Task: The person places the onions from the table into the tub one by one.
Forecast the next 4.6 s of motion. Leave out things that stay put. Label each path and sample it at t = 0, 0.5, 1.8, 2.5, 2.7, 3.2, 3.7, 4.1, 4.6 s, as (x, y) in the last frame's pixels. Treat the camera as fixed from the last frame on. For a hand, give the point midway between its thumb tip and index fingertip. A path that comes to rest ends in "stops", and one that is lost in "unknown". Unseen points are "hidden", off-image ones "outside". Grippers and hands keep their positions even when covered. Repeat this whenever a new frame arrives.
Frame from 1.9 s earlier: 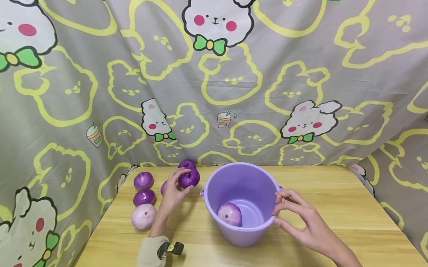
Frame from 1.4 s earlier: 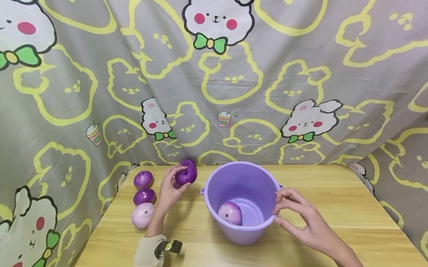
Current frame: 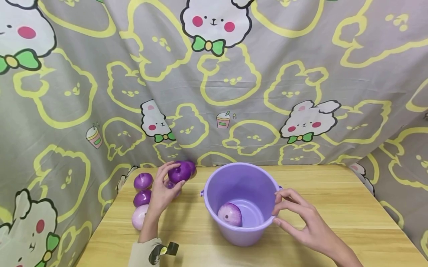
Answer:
dark purple onion: (180, 173) (179, 171) (182, 169) (183, 169) (185, 169) (191, 172) (197, 175) (202, 178) (209, 180)
left hand: (181, 175) (181, 174) (183, 174) (184, 175) (185, 175) (191, 178) (197, 181) (203, 184) (208, 186)

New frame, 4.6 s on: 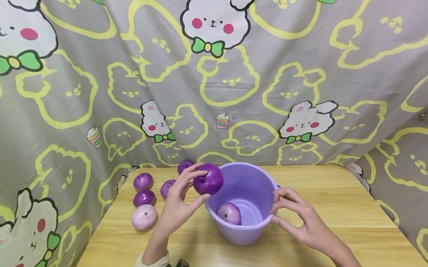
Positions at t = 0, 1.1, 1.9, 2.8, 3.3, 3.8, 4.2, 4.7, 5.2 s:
dark purple onion: (208, 179) (217, 184) (219, 186) (249, 219) stops
left hand: (208, 185) (217, 190) (219, 192) (204, 183) (194, 180) (190, 177) (190, 178) (188, 176) (187, 176)

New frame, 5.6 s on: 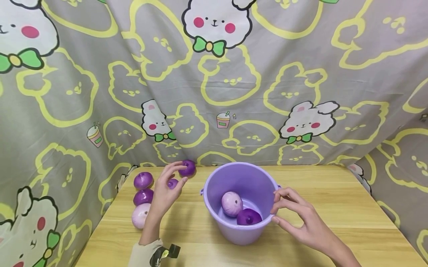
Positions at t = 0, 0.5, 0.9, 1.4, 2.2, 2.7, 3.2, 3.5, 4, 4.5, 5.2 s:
left hand: (186, 175) (185, 175) (184, 176) (184, 178) (180, 181) (178, 183) (178, 186) stops

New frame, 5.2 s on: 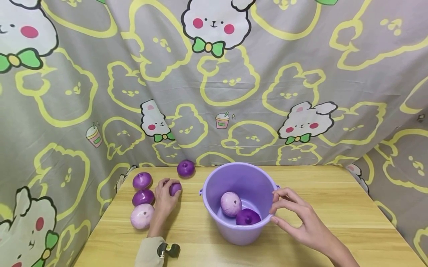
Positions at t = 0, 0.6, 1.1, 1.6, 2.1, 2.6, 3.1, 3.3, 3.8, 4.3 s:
medium purple onion: (173, 189) (173, 189) (173, 187) (173, 185) (172, 182) (172, 180) (172, 179) (172, 178) (172, 176) (171, 174)
left hand: (178, 188) (178, 187) (178, 186) (178, 184) (177, 181) (177, 179) (177, 177) (178, 176) (177, 174) (177, 173)

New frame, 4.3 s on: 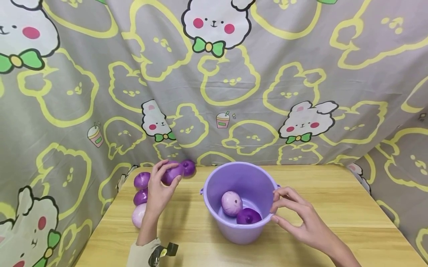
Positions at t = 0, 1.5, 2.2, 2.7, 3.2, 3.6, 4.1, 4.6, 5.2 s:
medium purple onion: (172, 174) (175, 172) (178, 173) (185, 175) (195, 177) (205, 181) (213, 184) (218, 187) (230, 213)
left hand: (178, 172) (182, 173) (185, 175) (192, 178) (202, 181) (213, 184) (222, 188) (227, 192) (226, 191)

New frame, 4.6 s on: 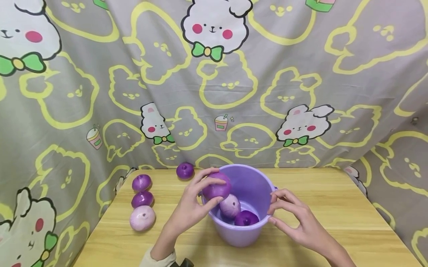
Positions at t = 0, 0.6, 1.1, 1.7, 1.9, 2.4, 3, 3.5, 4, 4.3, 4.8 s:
medium purple onion: (216, 188) (228, 214) stops
left hand: (225, 193) (224, 192) (219, 190) (210, 189) (206, 190) (200, 191) (188, 192) (181, 195) (174, 199) (167, 202) (160, 206)

